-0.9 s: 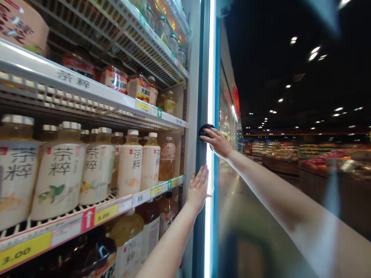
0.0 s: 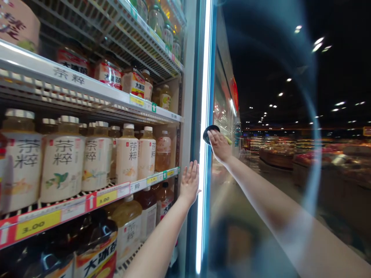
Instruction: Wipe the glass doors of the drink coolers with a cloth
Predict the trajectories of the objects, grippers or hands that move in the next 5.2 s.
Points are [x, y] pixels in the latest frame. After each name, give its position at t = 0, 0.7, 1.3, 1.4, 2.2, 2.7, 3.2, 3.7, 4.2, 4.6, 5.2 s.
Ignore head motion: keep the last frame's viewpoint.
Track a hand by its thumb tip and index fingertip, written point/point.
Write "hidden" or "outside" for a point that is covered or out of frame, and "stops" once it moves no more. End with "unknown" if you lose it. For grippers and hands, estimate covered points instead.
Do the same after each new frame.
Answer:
black and yellow wiping pad: [212, 135] [213, 166] [231, 177] [236, 184] [284, 143] [313, 160] [319, 153] [352, 159] outside outside outside
left hand: [199, 189]/[199, 165] [202, 191]/[204, 166] [213, 184]/[216, 160] [215, 185]/[217, 161] [234, 183]/[233, 158] [246, 185]/[246, 159] [256, 187]/[256, 163] [267, 191]/[272, 165] [286, 200]/[298, 176] [304, 202]/[317, 178] [332, 205]/[354, 183]
right hand: [212, 144]/[205, 136] [213, 173]/[207, 169] [235, 182]/[225, 179] [239, 190]/[229, 187] [276, 157]/[270, 145] [302, 171]/[296, 159] [307, 165]/[301, 152] [336, 170]/[332, 155] [364, 182]/[361, 165] outside/[369, 166] outside

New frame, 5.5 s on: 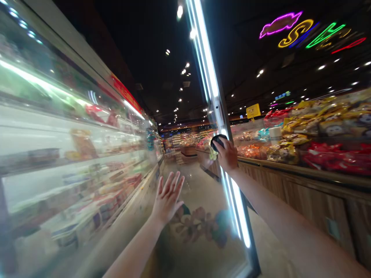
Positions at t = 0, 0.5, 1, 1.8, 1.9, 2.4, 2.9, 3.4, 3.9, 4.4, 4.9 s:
black and yellow wiping pad: [219, 144] [222, 154] [230, 137] [219, 154] [224, 170] [223, 170] [207, 188] [193, 195] [184, 192] [177, 194] [176, 194]
left hand: [183, 201]/[183, 178] [192, 196]/[193, 174] [194, 195]/[196, 173] [187, 203]/[189, 181] [187, 203]/[189, 182] [185, 205]/[188, 184] [177, 215]/[179, 193] [160, 230]/[162, 204] [152, 240]/[152, 212] [136, 252]/[138, 219] [119, 269]/[120, 233]
right hand: [220, 151]/[212, 142] [222, 157]/[214, 153] [225, 143]/[223, 134] [216, 162]/[215, 151] [221, 178]/[220, 165] [220, 177]/[220, 166] [209, 195]/[203, 184] [197, 204]/[190, 193] [185, 202]/[178, 191] [175, 207]/[168, 195] [172, 207]/[166, 193]

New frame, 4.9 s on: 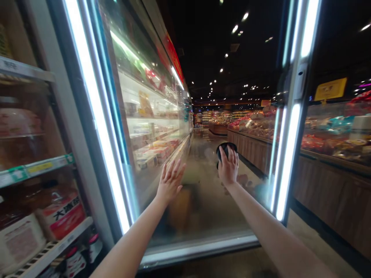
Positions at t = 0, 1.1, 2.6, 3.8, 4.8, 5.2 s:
black and yellow wiping pad: [227, 152] [204, 154] [185, 174] [131, 171] [112, 164] [122, 214]
left hand: [183, 186]/[186, 165] [161, 195]/[159, 174] [189, 184]/[195, 175] [143, 177]/[135, 165] [123, 173]/[123, 160] [126, 218]/[134, 206]
right hand: [221, 161]/[219, 149] [199, 164]/[193, 153] [200, 181]/[195, 170] [201, 183]/[197, 171] stops

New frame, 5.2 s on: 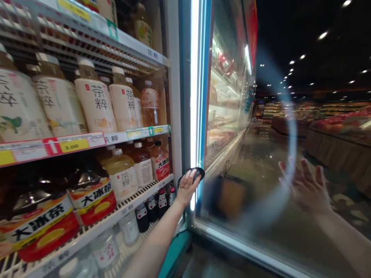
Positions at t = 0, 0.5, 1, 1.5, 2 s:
black and yellow wiping pad: [193, 176] [203, 181] [226, 181] [238, 183] [254, 180]
left hand: [195, 181]/[202, 174] [211, 184]/[209, 174] [231, 185]/[232, 176] [243, 192]/[248, 183] [259, 189]/[268, 181]

